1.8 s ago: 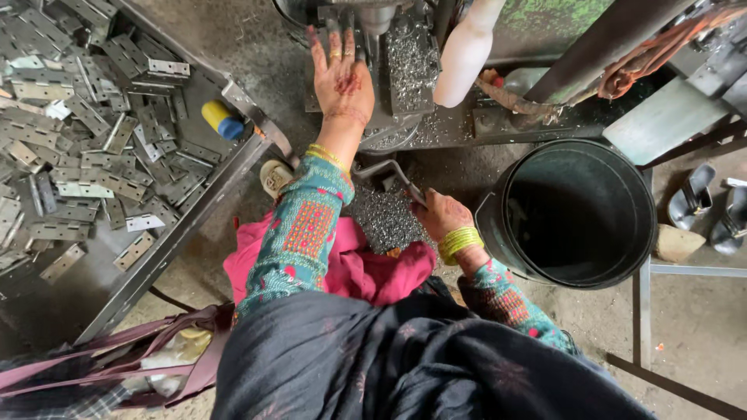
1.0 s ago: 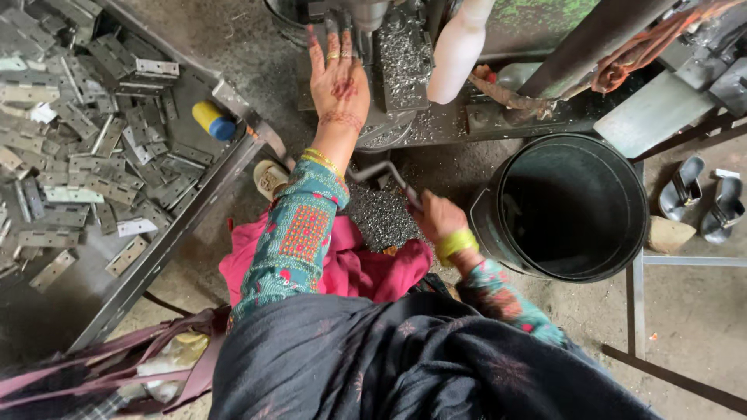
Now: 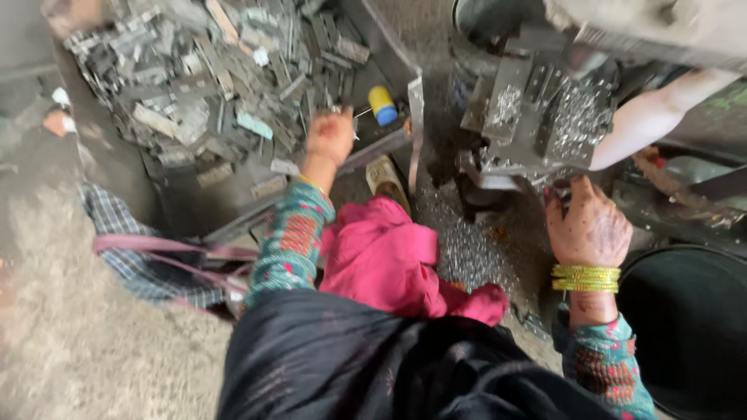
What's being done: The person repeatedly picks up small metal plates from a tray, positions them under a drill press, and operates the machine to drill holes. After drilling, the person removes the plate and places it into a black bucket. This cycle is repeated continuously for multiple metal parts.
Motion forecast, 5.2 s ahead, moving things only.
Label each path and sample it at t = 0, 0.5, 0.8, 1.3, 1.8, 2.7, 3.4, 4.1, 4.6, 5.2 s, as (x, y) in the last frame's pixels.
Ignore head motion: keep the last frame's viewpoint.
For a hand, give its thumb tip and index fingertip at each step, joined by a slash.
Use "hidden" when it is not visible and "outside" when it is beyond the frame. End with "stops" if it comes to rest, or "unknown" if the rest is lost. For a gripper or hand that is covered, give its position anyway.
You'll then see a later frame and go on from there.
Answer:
drill press feed lever: (528, 194) (535, 193) (538, 191) (538, 210) (516, 240) (518, 241) (544, 211) (538, 212) (520, 242) (519, 241)
metal hinge plate: hidden (324, 114) (486, 120) (525, 124) (526, 112) (532, 99) (524, 137) (521, 133) (535, 113) (527, 108)
left hand: (349, 118)/(349, 119) (345, 132)/(344, 116) (471, 136)/(482, 114) (528, 151)/(527, 130) (515, 135)/(519, 117) (526, 127)/(529, 105) (513, 164)/(527, 138) (515, 155)/(522, 139) (534, 120)/(546, 105) (522, 129)/(522, 107)
right hand: (548, 193)/(569, 189) (547, 200)/(569, 191) (547, 206)/(571, 193) (543, 223)/(565, 208) (510, 260)/(525, 268) (513, 261)/(529, 265) (562, 213)/(598, 197) (551, 216)/(571, 212) (516, 261)/(534, 257) (514, 260)/(533, 257)

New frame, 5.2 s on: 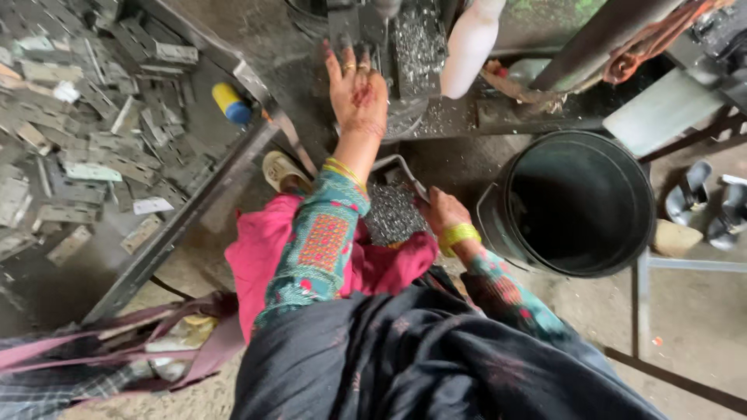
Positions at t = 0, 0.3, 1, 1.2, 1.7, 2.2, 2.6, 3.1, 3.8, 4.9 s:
drill press feed lever: (414, 182) (414, 184) (418, 182) (411, 157) (402, 130) (412, 159) (422, 171) (409, 159) (411, 164) (410, 140)
metal hinge plate: (364, 56) (367, 41) (352, 39) (321, 109) (247, 129) (177, 148) stops
metal hinge plate: hidden hidden hidden hidden (158, 96) (318, 141) (380, 100) (367, 61) (367, 48) (364, 86)
left hand: (371, 79)/(364, 58) (370, 65)/(362, 45) (369, 57)/(358, 24) (317, 113)/(302, 92) (184, 115)/(164, 96) (299, 155)/(301, 137) (389, 120)/(390, 107) (376, 87)/(373, 85) (372, 73)/(366, 61) (377, 117)/(374, 85)
right hand: (416, 200)/(431, 191) (418, 199)/(432, 194) (423, 204)/(435, 196) (430, 171)/(449, 155) (417, 116)/(435, 101) (422, 172)/(436, 143) (444, 149)/(462, 129) (420, 173)/(441, 150) (420, 192)/(437, 188) (425, 142)/(446, 118)

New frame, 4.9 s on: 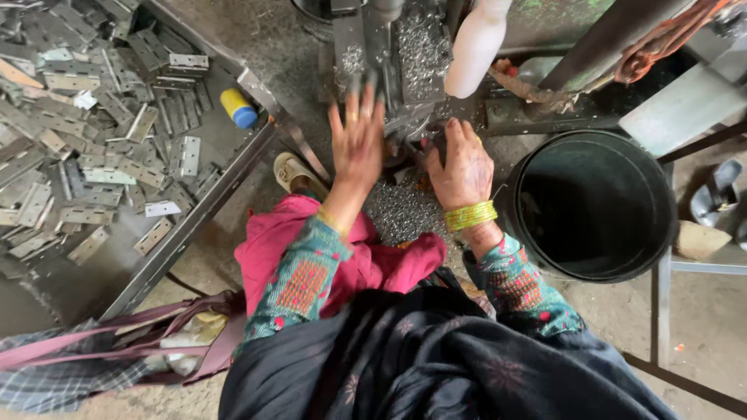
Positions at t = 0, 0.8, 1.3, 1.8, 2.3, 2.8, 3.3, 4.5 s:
drill press feed lever: (414, 146) (413, 153) (421, 179) (422, 168) (423, 171) (419, 161) (409, 149) (438, 185)
metal hinge plate: (369, 91) (369, 73) (369, 61) (368, 40) (359, 31) (304, 120) (163, 156) (163, 156)
metal hinge plate: hidden hidden hidden hidden hidden hidden (145, 160) (420, 149)
left hand: (382, 122)/(379, 90) (378, 90)/(376, 70) (375, 92)/(375, 79) (373, 67)/(367, 46) (377, 59)/(373, 46) (283, 119)/(281, 111) (181, 153)/(175, 161) (410, 160)/(423, 145)
right hand: (429, 147)/(450, 123) (427, 163)/(445, 148) (427, 199)/(441, 196) (430, 195)/(444, 193) (429, 194)/(445, 194) (436, 181)/(454, 162) (426, 147)/(439, 136) (442, 164)/(448, 136)

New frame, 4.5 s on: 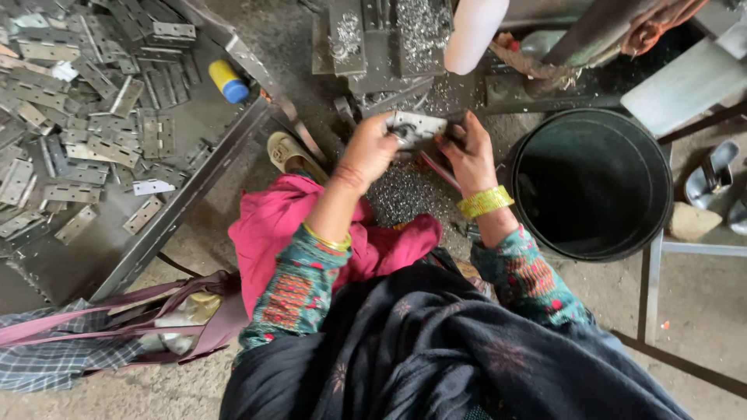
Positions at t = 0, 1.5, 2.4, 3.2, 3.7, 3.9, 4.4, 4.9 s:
drill press feed lever: (434, 163) (418, 163) (416, 162) (414, 158) (413, 136) (410, 136) (414, 159) (411, 159)
metal hinge plate: (417, 126) (364, 37) (359, 26) (357, 10) (359, 26) (360, 36) (361, 16) (356, 19)
left hand: (406, 138)/(420, 122) (377, 65)/(374, 51) (371, 59)/(366, 29) (368, 41)/(365, 23) (372, 58)/(367, 34) (372, 71)/(371, 52) (358, 47)/(353, 12) (359, 50)/(352, 20)
right hand: (439, 143)/(446, 113) (422, 183)/(435, 176) (418, 181)/(434, 177) (420, 181)/(436, 179) (419, 151)/(436, 149) (415, 150)/(433, 148) (419, 185)/(436, 169) (420, 187)/(434, 182)

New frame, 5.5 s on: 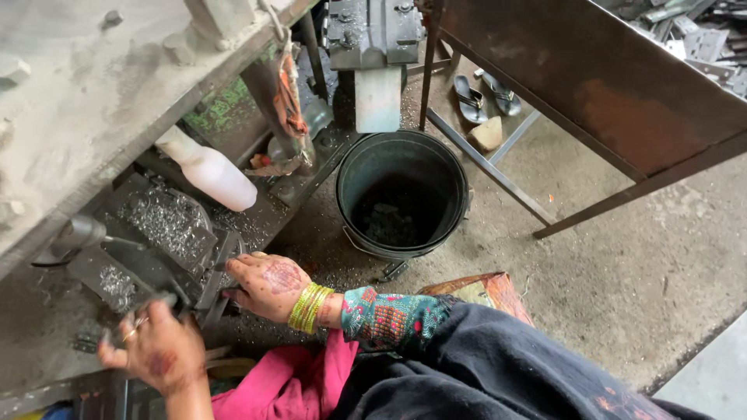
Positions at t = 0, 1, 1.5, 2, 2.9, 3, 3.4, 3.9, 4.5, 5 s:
drill press feed lever: (217, 297) (215, 314) (234, 300) (250, 293) (278, 294) (277, 295) (224, 297) (229, 299) (282, 294) (276, 292)
metal hinge plate: (161, 303) (194, 316) (159, 289) (125, 273) (114, 260) (115, 258) (155, 297) (125, 281) (124, 272) (120, 265)
left hand: (189, 314)/(170, 307) (213, 337)/(186, 302) (185, 306)/(155, 276) (151, 280)/(131, 266) (130, 266)/(105, 255) (149, 268)/(137, 258) (183, 296)/(165, 289) (166, 288)/(154, 281) (156, 282)/(147, 273) (127, 283)/(101, 273)
right hand: (223, 295)/(224, 268) (238, 315)/(227, 296) (254, 307)/(261, 286) (265, 317)/(270, 288) (298, 308)/(306, 292) (297, 310)/(302, 292) (238, 296)/(233, 275) (242, 297)/(241, 279) (297, 312)/(305, 295) (295, 310)/(300, 288)

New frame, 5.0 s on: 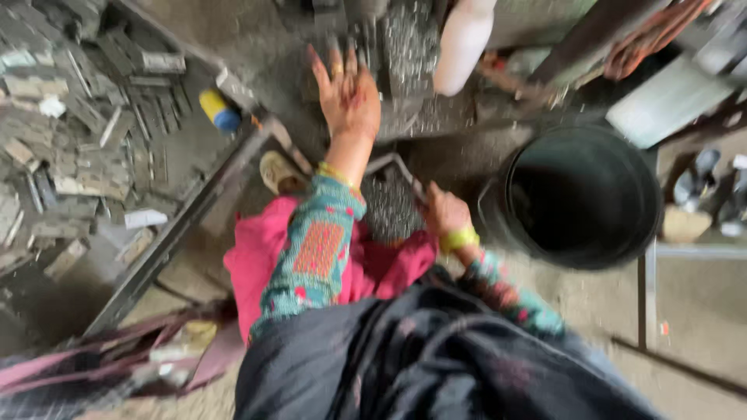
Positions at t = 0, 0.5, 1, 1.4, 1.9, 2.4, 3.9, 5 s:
drill press feed lever: (410, 178) (407, 170) (407, 173) (409, 183) (413, 180) (401, 145) (425, 129) (415, 183)
metal hinge plate: (350, 54) (355, 52) (356, 56) (352, 52) (341, 39) hidden hidden hidden
metal hinge plate: hidden hidden hidden hidden hidden hidden (338, 175) (355, 65)
left hand: (343, 72)/(333, 47) (367, 79)/(360, 61) (367, 89)/(359, 72) (365, 79)/(361, 64) (363, 61)/(358, 40) (183, 107)/(156, 86) (336, 190)/(348, 170) (356, 83)/(350, 70)
right hand: (413, 204)/(429, 193) (415, 196)/(431, 190) (417, 196)/(431, 189) (415, 204)/(428, 197) (418, 205)/(429, 195) (419, 126)/(435, 127) (362, 199)/(358, 181) (414, 203)/(429, 199)

